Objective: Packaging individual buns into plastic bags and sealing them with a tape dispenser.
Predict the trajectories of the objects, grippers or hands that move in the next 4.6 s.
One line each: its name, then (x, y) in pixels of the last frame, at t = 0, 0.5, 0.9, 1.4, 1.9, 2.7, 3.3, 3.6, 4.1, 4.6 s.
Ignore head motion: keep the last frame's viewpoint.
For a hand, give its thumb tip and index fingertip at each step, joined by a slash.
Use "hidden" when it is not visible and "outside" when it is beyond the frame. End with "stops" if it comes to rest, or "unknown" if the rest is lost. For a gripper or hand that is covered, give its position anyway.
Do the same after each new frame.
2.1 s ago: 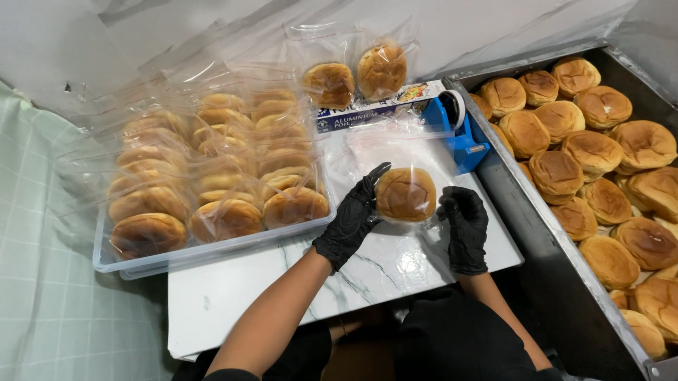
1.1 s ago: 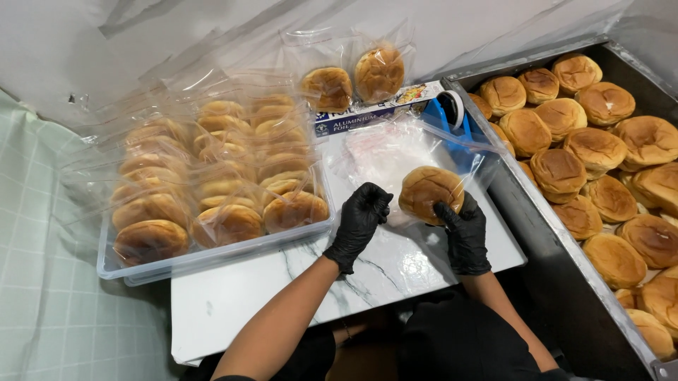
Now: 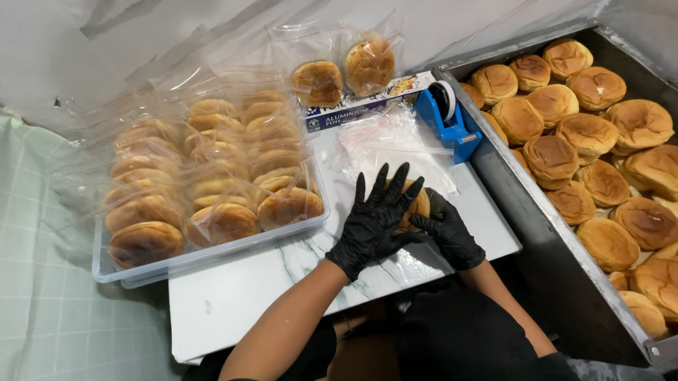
round bun in clear bag: (413, 205) (421, 181) (392, 187) (394, 195) (393, 206) (406, 172) (332, 100) (316, 105) (318, 117) (322, 122)
left hand: (428, 237)/(423, 178) (417, 215)/(405, 175) (402, 189)/(393, 165) (400, 202)/(395, 169) (410, 216)/(410, 186) (416, 236)/(399, 179) (398, 215)/(375, 169) (394, 215)/(378, 170) (393, 224)/(386, 182) (390, 218)/(393, 192)
right hand: (401, 218)/(411, 183) (419, 197)/(441, 172) (391, 266)/(385, 202) (407, 209)/(430, 168) (395, 227)/(406, 178) (403, 185)/(411, 165) (337, 103)/(341, 83) (314, 115)/(325, 101) (329, 124)/(340, 107) (393, 168)/(388, 133)

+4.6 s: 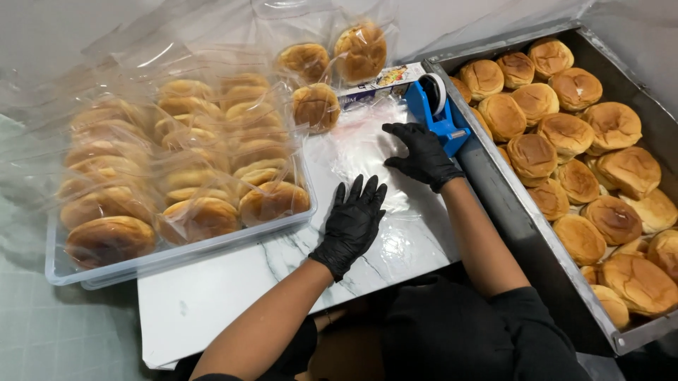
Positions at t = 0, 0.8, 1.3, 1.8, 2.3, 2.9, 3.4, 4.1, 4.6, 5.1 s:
clear plastic bag: (369, 159) (370, 161) (371, 167) (388, 182) (388, 197) (387, 189) (387, 187) (389, 201) (391, 202) (394, 207)
left hand: (383, 214)/(387, 187) (374, 203)/(375, 182) (345, 170)/(339, 153) (372, 181)/(379, 173) (371, 181)/(373, 184) (362, 178)/(358, 188) (376, 212)/(364, 163) (372, 181)/(366, 173) (381, 184)/(377, 176) (379, 190)/(366, 188)
right hand: (387, 162)/(383, 126) (377, 172)/(373, 155) (382, 188)/(371, 180) (430, 167)/(420, 121) (406, 165)/(401, 154) (407, 172)/(411, 164) (416, 178)/(403, 152) (416, 172)/(418, 164) (408, 168)/(418, 163) (417, 167)/(415, 168)

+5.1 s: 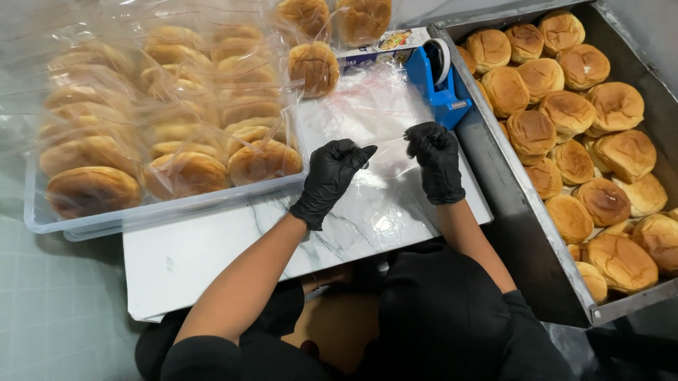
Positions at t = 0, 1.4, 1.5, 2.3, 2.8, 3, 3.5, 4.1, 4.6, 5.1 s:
clear plastic bag: (388, 171) (391, 166) (392, 163) (388, 183) (399, 181) (402, 180) (401, 177) (401, 171) (405, 164) (400, 164)
large squarish golden bun: (625, 155) (625, 155) (625, 155) (625, 155) (625, 155) (625, 155) (625, 148) (633, 156) outside (396, 87)
left hand: (373, 153)/(361, 151) (353, 148)/(353, 152) (352, 147)/(353, 150) (358, 162)/(362, 161) (373, 157)/(376, 156) (373, 158)/(374, 157) (373, 165)/(371, 163) (368, 157)/(370, 155) (363, 155)/(366, 156) (362, 151)/(370, 155)
right hand: (414, 132)/(413, 133) (495, 57)/(483, 35) (540, 52)/(546, 29) (596, 131)/(563, 115) outside outside (613, 159)/(658, 125) (633, 162)/(664, 146) outside (407, 82)/(419, 41)

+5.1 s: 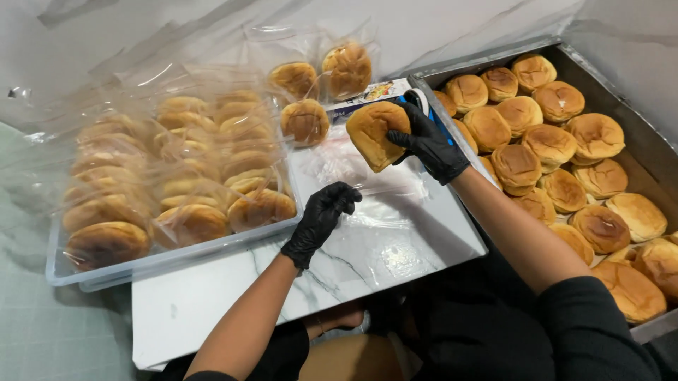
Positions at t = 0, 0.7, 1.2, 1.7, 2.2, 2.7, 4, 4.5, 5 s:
clear plastic bag: (387, 201) (378, 203) (377, 212) (379, 224) (377, 232) (390, 189) (366, 173) (366, 180) (366, 188)
large squarish golden bun: (378, 133) (363, 165) (371, 186) (374, 201) (374, 218) (398, 160) (362, 153) (359, 162) (362, 174)
left hand: (351, 191)/(360, 194) (343, 187)/(349, 193) (339, 184)/(341, 195) (341, 185)/(339, 198) (346, 187)/(343, 196) (309, 173)/(342, 165) (342, 192)/(339, 164) (340, 185)/(339, 163) (344, 189)/(338, 167)
right hand: (386, 130)/(394, 95) (371, 155)/(362, 128) (375, 192)/(356, 158) (374, 197)/(360, 173) (377, 221)/(356, 195) (405, 158)/(388, 122) (373, 149)/(379, 121) (383, 141)/(387, 139) (379, 149)/(377, 151)

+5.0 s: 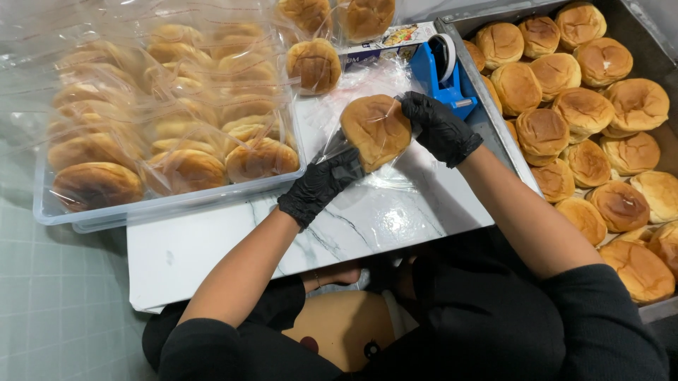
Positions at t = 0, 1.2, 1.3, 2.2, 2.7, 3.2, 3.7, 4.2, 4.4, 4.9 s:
clear plastic bag: (378, 146) (390, 174) (388, 176) (373, 188) (378, 169) (377, 163) (371, 167) (366, 167) (378, 148) (393, 116)
large squarish golden bun: (375, 131) (395, 163) (391, 166) (372, 179) (377, 170) (377, 166) (369, 174) (366, 175) (378, 151) (390, 109)
left hand: (355, 146)/(350, 121) (368, 149)/(365, 142) (364, 145)/(361, 140) (360, 139)/(360, 140) (354, 138)/(359, 138) (352, 140)/(362, 137) (348, 135)/(357, 134) (350, 136)/(357, 129) (351, 135)/(342, 101) (343, 141)/(346, 114)
right hand: (398, 103)/(395, 105) (385, 146)/(380, 127) (381, 148)/(377, 132) (374, 137)/(377, 137) (410, 146)/(405, 146) (399, 149)/(393, 148) (387, 164)/(386, 150) (375, 182)/(380, 158) (386, 154)/(393, 139) (400, 113)/(406, 95)

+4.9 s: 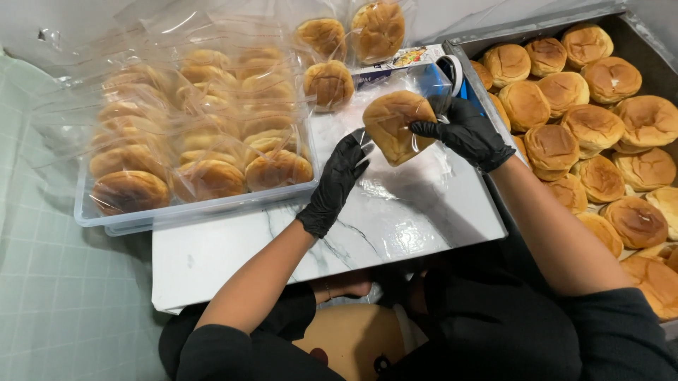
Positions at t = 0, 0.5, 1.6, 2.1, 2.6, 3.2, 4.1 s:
clear plastic bag: (403, 132) (386, 141) (390, 148) (383, 144) (393, 148) (391, 136) (386, 141)
large squarish golden bun: (399, 126) (382, 138) (382, 149) (373, 144) (375, 147) (375, 128) (369, 134)
left hand: (355, 156)/(358, 131) (365, 137)/(371, 133) (372, 152)/(372, 138) (372, 147)/(371, 132) (382, 154)/(376, 135) (387, 163)/(383, 161) (400, 173)/(399, 170)
right hand: (408, 130)/(414, 113) (382, 137)/(387, 123) (399, 128)/(398, 116) (393, 135)/(394, 119) (406, 134)/(409, 115) (420, 132)/(409, 122) (398, 141)/(390, 134)

